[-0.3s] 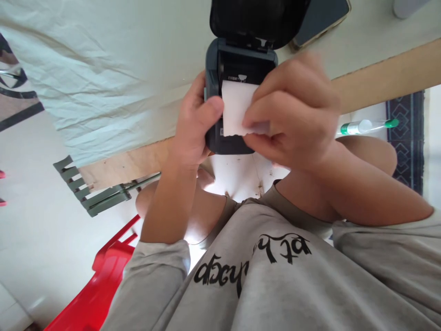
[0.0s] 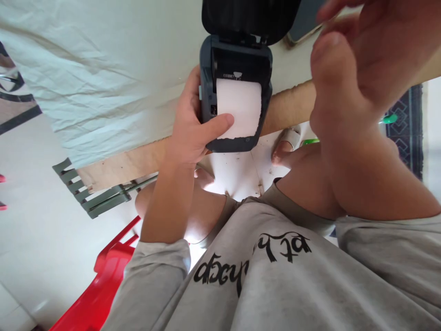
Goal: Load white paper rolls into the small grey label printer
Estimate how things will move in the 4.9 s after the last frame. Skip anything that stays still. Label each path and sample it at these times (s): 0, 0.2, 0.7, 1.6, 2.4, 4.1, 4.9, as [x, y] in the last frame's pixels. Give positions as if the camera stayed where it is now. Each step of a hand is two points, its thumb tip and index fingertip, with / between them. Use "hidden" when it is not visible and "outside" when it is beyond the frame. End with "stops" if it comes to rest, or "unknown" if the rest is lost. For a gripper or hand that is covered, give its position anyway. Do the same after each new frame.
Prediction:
white paper roll with wide core: [238, 104] [239, 105] [240, 133] [235, 131] [243, 93] [293, 105] [363, 5]
left hand: [233, 118]/[223, 72] [231, 123]/[221, 69] [229, 106]/[222, 63] [191, 66]/[222, 67] [208, 75]/[222, 63] unknown

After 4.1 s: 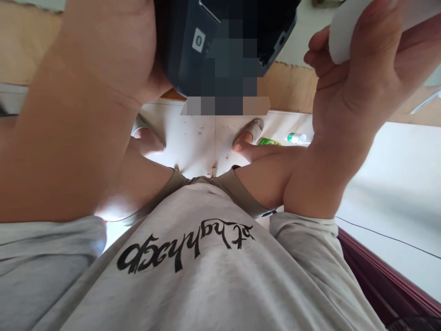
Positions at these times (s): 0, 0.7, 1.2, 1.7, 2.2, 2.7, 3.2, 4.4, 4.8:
white paper roll with narrow core: hidden outside outside outside hidden [358, 7] hidden hidden hidden
right hand: [382, 4]/outside [371, 39]/outside [406, 38]/outside unknown

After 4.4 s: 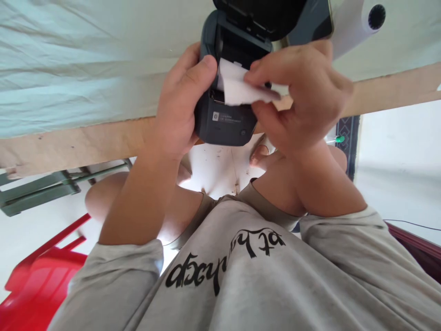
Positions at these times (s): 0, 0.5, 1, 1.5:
small grey label printer: [233, 78] [242, 76] [244, 84] [243, 89]
white paper roll with narrow core: [240, 85] [253, 89] [252, 120] [249, 127]
left hand: [208, 50]/[226, 57] [234, 116]/[232, 17] [234, 133]/[225, 20] [234, 98]/[230, 51]
right hand: [260, 98]/[247, 85] [331, 40]/[312, 31] [307, 44]/[291, 18] unknown

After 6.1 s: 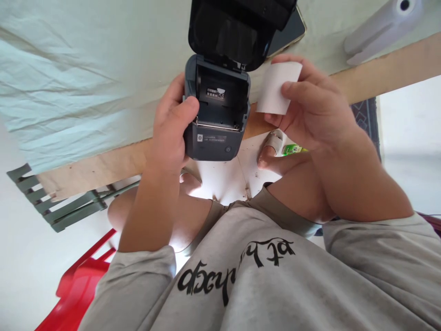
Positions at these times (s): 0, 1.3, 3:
white paper roll with wide core: [279, 87] [217, 94] [216, 139]
left hand: [190, 97]/[207, 75] [192, 102]/[202, 77] [207, 116]/[203, 77]
right hand: [285, 81]/[275, 66] [233, 103]/[230, 101] [230, 126]/[216, 62]

